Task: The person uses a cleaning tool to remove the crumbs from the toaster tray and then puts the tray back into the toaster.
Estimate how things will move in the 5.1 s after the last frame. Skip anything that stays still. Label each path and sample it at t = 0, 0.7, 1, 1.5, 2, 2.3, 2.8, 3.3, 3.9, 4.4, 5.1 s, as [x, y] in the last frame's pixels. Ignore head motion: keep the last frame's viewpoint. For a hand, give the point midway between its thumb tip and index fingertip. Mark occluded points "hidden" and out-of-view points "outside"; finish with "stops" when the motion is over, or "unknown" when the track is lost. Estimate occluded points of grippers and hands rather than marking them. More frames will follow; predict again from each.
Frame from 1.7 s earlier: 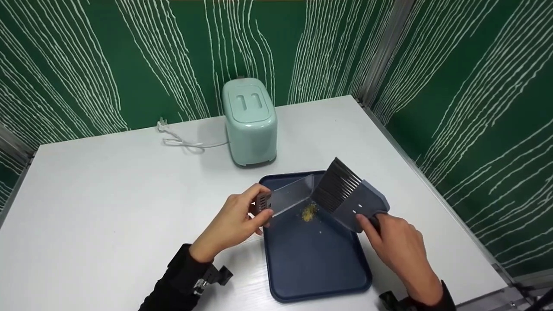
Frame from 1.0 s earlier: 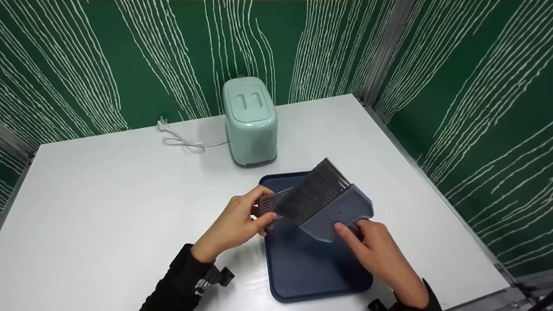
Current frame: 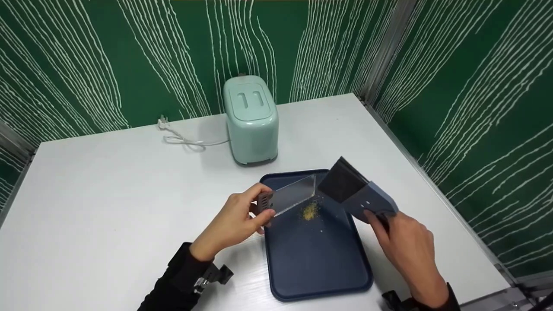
blue hand brush with black bristles: [361, 195] [352, 201] [363, 203] [311, 257] [316, 248] [329, 237] [351, 231] [344, 229] [358, 208] [330, 207] [357, 190]
right hand: [385, 219] [380, 228] [386, 228] [345, 265] [346, 258] [359, 248] [379, 243] [374, 242] [379, 230] [352, 222] [383, 222]

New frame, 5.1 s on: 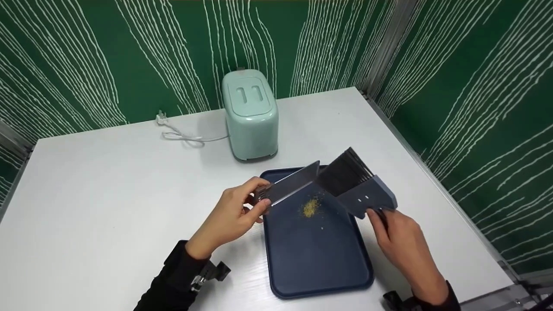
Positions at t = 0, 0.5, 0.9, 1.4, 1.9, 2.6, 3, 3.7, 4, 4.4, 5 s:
metal toaster crumb tray: [289, 185] [289, 185] [288, 185] [290, 186] [290, 187] [291, 188] [294, 187] [302, 189] stops
blue hand brush with black bristles: [359, 187] [362, 187] [352, 194] [362, 194] [365, 195] [357, 206] [329, 237] [328, 230] [334, 224] [339, 223] [335, 228]
right hand: [385, 220] [384, 208] [380, 223] [388, 219] [394, 218] [386, 230] [368, 246] [361, 240] [364, 234] [371, 234] [368, 238]

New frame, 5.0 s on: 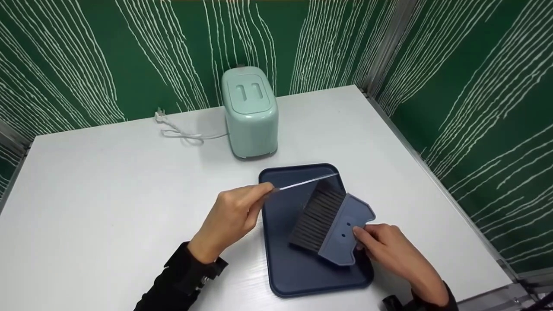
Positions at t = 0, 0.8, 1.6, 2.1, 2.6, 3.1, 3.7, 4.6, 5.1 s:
metal toaster crumb tray: [300, 184] [303, 187] [282, 188] [279, 192] [288, 182] [289, 183] [285, 181] stops
blue hand brush with black bristles: [335, 226] [334, 227] [338, 198] [340, 191] [362, 184] [364, 183] [364, 184] [362, 186] [347, 193]
left hand: [282, 193] [285, 194] [282, 191] [284, 194] [276, 189] stops
right hand: [368, 236] [366, 237] [370, 227] [370, 218] [389, 215] [386, 205] [387, 205] [385, 215] [373, 209]

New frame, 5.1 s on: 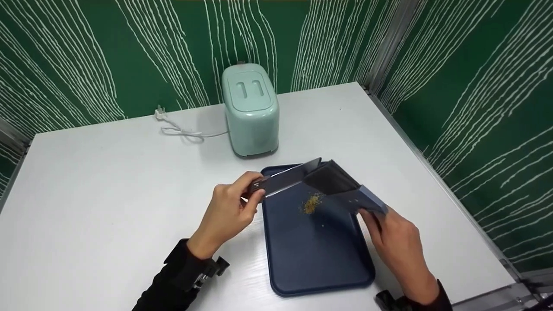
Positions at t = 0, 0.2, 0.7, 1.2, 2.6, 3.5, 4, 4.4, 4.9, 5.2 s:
blue hand brush with black bristles: [349, 192] [360, 187] [358, 187] [361, 185] [346, 202] [344, 201] [349, 199] [364, 191] [349, 197] [357, 192]
right hand: [375, 209] [386, 208] [381, 207] [387, 211] [370, 214] [375, 207] [377, 209] [385, 202] [373, 212] [387, 221]

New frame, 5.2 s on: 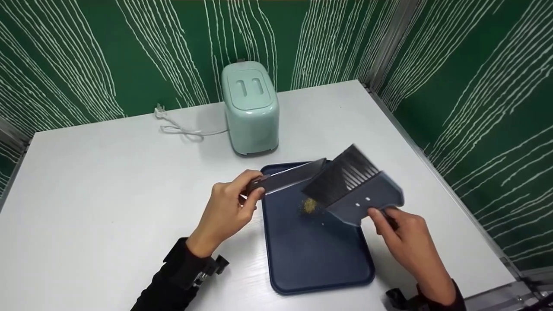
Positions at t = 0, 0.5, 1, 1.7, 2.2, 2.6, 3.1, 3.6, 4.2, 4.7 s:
metal toaster crumb tray: [289, 177] [288, 175] [286, 174] [286, 174] [286, 172] [287, 169] [283, 160] [283, 162] [276, 164] [282, 160]
blue hand brush with black bristles: [357, 191] [384, 172] [391, 165] [380, 171] [375, 177] stops
left hand: [275, 182] [273, 181] [273, 180] [271, 180] [271, 179] [272, 179] [272, 179] [280, 188] [282, 193] [289, 185]
right hand: [387, 219] [407, 197] [413, 185] [410, 186] [406, 186] [390, 182] [334, 185] [291, 187] [283, 183] [291, 178]

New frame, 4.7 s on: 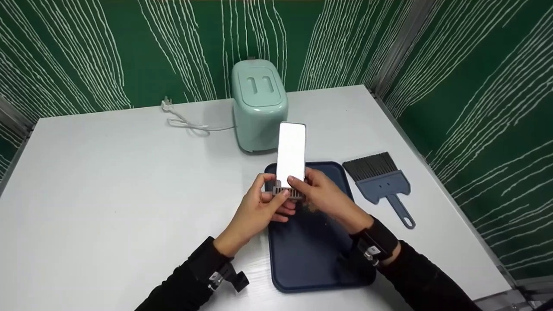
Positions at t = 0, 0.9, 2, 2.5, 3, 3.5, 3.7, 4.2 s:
metal toaster crumb tray: [290, 159] [279, 179] [271, 174] [271, 172] [270, 170] stops
left hand: [296, 184] [266, 116] [278, 106] [277, 111] [276, 111] [272, 110] stops
right hand: [298, 177] [292, 194] [285, 188] [284, 183] [281, 181] [279, 179] [280, 178] [284, 174]

